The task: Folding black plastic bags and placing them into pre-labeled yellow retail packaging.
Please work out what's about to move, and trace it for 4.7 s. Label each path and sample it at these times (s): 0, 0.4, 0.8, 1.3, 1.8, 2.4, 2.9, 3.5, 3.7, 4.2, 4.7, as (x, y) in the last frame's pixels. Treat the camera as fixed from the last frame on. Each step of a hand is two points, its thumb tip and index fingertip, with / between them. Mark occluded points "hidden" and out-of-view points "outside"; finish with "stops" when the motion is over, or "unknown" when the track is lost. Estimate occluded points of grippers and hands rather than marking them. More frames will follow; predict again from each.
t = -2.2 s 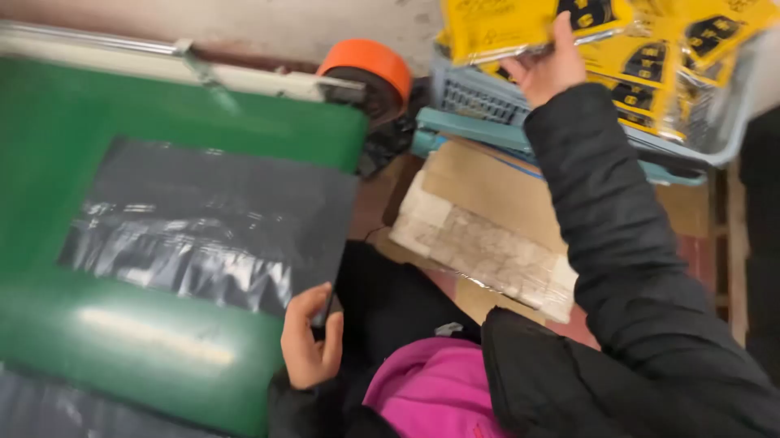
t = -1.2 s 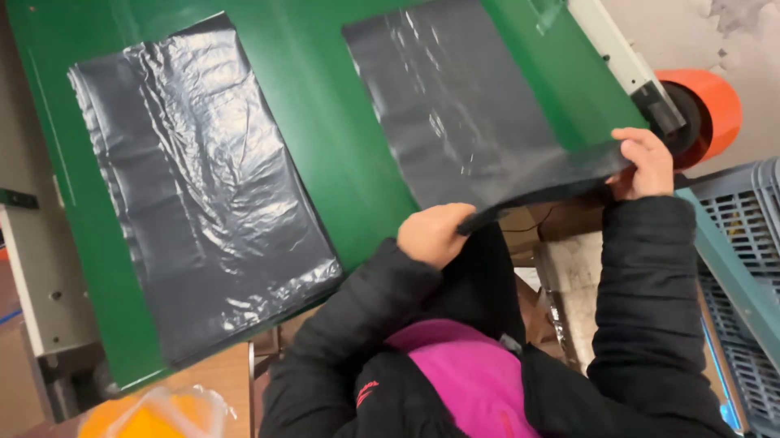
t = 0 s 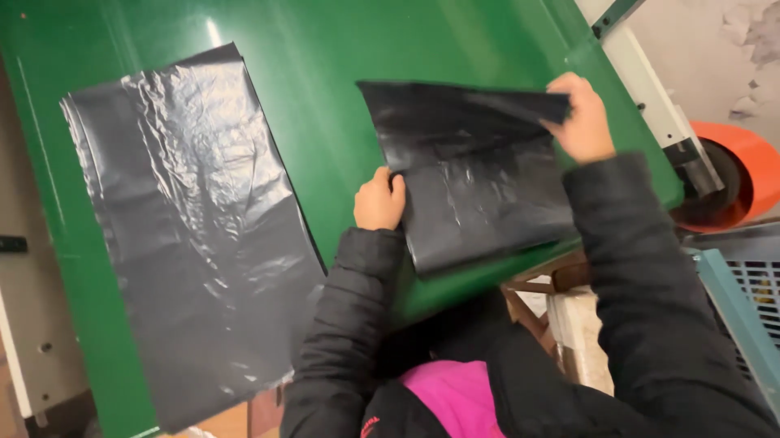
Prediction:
black plastic bag stack: (475, 176) (481, 205) (495, 215) (516, 209) (507, 222) (490, 238) stops
black plastic bag stack: (195, 237) (195, 237) (195, 237) (195, 237) (195, 237) (243, 246) (285, 228) (297, 183) (294, 184) (305, 228) (283, 242)
left hand: (399, 175)/(390, 175) (382, 172)/(377, 174) (443, 271)/(435, 263) (460, 166)/(482, 195) (429, 279)/(387, 248) (293, 371)/(277, 377) (186, 351)/(180, 339) (161, 256)/(155, 251) (167, 256)/(165, 254) (185, 256)/(183, 256) (241, 370)/(201, 343)
right hand: (539, 111)/(550, 98) (583, 221)/(562, 209) (487, 290)/(477, 247) (557, 231)/(545, 221) (512, 253)/(526, 239) (328, 352)/(297, 335) (379, 244)/(373, 231) (280, 107)/(268, 71) (278, 109)/(281, 92) (351, 265)/(323, 265) (313, 318)/(274, 289)

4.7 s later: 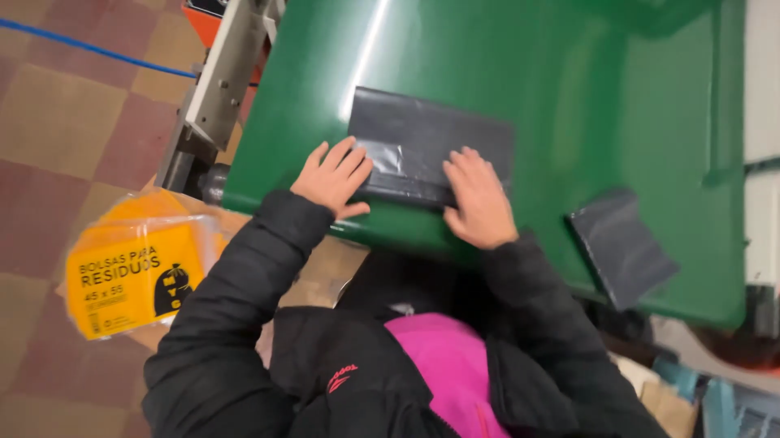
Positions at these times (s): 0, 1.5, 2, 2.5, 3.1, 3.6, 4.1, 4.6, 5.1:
black plastic bag stack: (429, 148) (522, 195) (491, 186) (468, 180) (517, 286) (491, 233) (465, 227) (459, 240) (458, 197)
yellow printed retail sleeve: (136, 277) (136, 277) (132, 280) (99, 250) (476, 132) (497, 134) (504, 121) (525, 119) (503, 118)
left hand: (368, 209)/(368, 161) (498, 198)/(494, 181) (200, 279)/(178, 281) (106, 255)/(113, 252) (459, 194)/(460, 178) (483, 183)/(489, 163) (504, 165)/(506, 160) (521, 180)/(524, 177) (445, 150)/(438, 154)
right hand: (451, 209)/(449, 164) (520, 189)/(523, 176) unknown

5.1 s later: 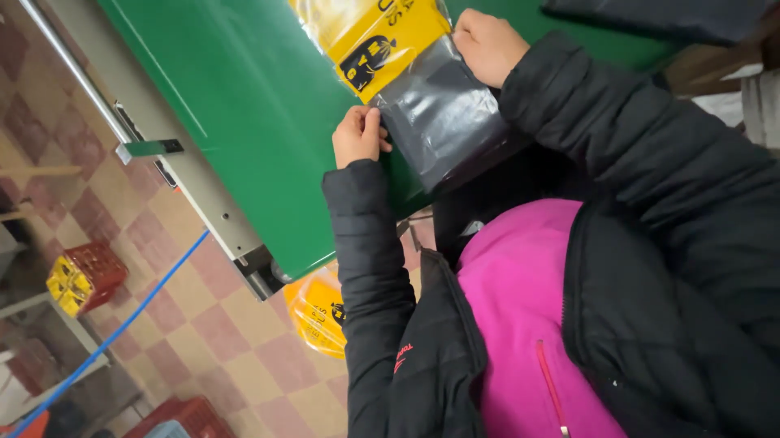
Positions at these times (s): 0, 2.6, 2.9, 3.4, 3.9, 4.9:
black plastic bag stack: (658, 17) outside outside outside (741, 9) (650, 44)
yellow printed retail sleeve: (372, 36) (442, 129) stops
yellow printed retail sleeve: hidden (237, 304) (394, 14) outside outside outside
left hand: (375, 111)/(376, 116) (266, 301)/(266, 300) (487, 64)/(495, 49) outside outside outside
right hand: (457, 33)/(462, 37) outside outside outside outside (661, 53)/outside

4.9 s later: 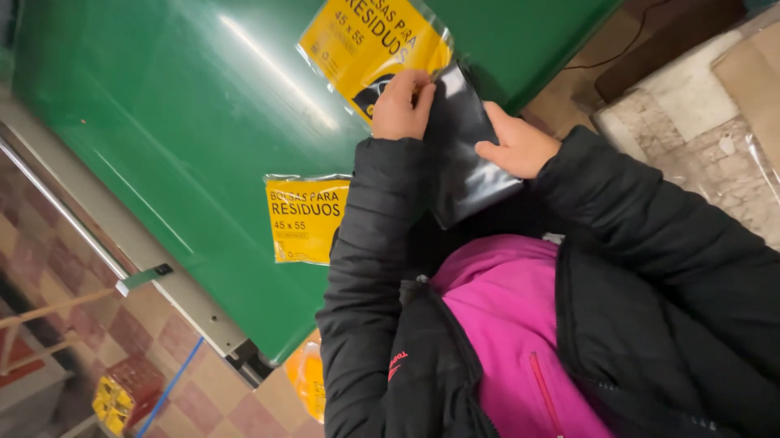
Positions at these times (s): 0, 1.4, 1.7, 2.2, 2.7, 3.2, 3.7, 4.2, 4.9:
black plastic bag stack: (467, 146) (354, 207) (282, 253) hidden hidden hidden hidden hidden hidden
yellow printed retail sleeve: (310, 219) (310, 219) (310, 219) (310, 219) (310, 219) (374, 334) (368, 313) (327, 294) (356, 108)
yellow printed retail sleeve: (375, 51) (313, 210) (235, 254) (386, 240) (381, 250) (398, 313) (384, 244) (369, 175) (420, 169)
left hand: (429, 85)/(423, 77) (314, 288)/(298, 287) (275, 336)/(265, 344) (418, 315)/(413, 314) (424, 293)/(423, 291) (441, 331)/(417, 314) (406, 305)/(391, 295) (322, 351)/(306, 352) (391, 115)/(363, 79)
right hand: (478, 150)/(475, 102) (379, 166)/(365, 151) (273, 179)/(298, 187) (449, 251)/(438, 240) (429, 267)/(418, 264) (446, 304)/(454, 316) unknown

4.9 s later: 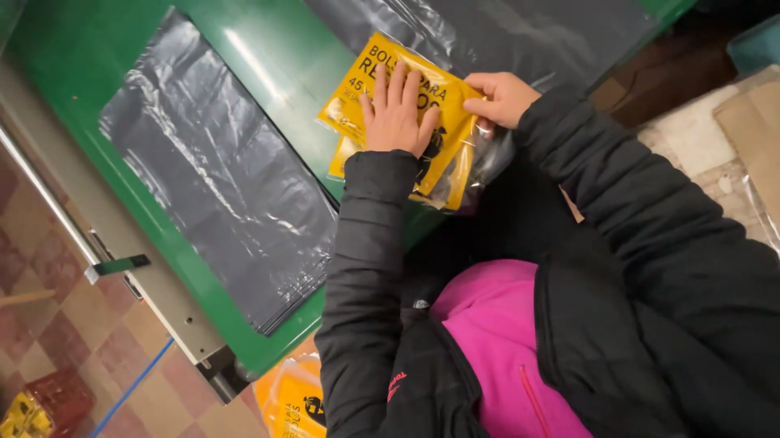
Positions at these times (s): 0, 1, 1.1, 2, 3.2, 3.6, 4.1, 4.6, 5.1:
yellow printed retail sleeve: (396, 103) (407, 173) (403, 171) (500, 203) outside outside outside outside outside
yellow printed retail sleeve: (451, 170) (484, 178) (480, 180) (556, 210) outside outside outside outside outside
left hand: (434, 111)/(412, 73) (455, 210)/(423, 162) (430, 162)/(415, 123) (451, 151)/(458, 149) outside/(778, 76) outside outside outside outside
right hand: (465, 104)/(458, 103) (470, 123)/(478, 109) (468, 119)/(473, 106) (621, 239)/(617, 239) outside outside outside outside outside

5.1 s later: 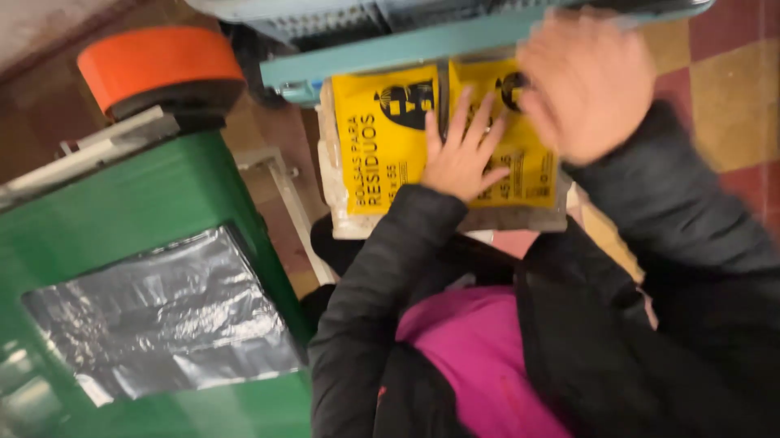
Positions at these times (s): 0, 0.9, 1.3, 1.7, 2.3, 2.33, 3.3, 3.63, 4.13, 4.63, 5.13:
yellow printed retail sleeve: (388, 140) (389, 148) (394, 146) (394, 142) (396, 155) (397, 155) (395, 182) (347, 208) (268, 114) hidden hidden
yellow printed retail sleeve: (506, 134) (510, 142) (510, 142) (510, 142) (510, 142) (510, 142) (519, 153) (582, 167) (362, 115) hidden hidden
teal heat sealer arm: (481, 36) (453, 64) (450, 67) (450, 65) (460, 63) (461, 63) (478, 31) (478, 31) (478, 31) hidden hidden
left hand: (498, 176)/(491, 118) (472, 159)/(443, 109) (435, 175)/(385, 143) (424, 179)/(373, 151) (366, 147)/(332, 142) (363, 145)/(336, 143) (375, 173)/(362, 157) (336, 217)/(315, 199) (280, 297)/(253, 260) outside outside
right hand: (519, 107)/(523, 63) (541, 45)/(540, 37) (552, 40)/(552, 38) (557, 38)/(553, 39) (542, 66)/(540, 57) (543, 86)/(541, 74) (533, 135)/(536, 114) (602, 172)/(592, 147) (403, 65)/(354, 43) (203, 313)/(175, 294) outside

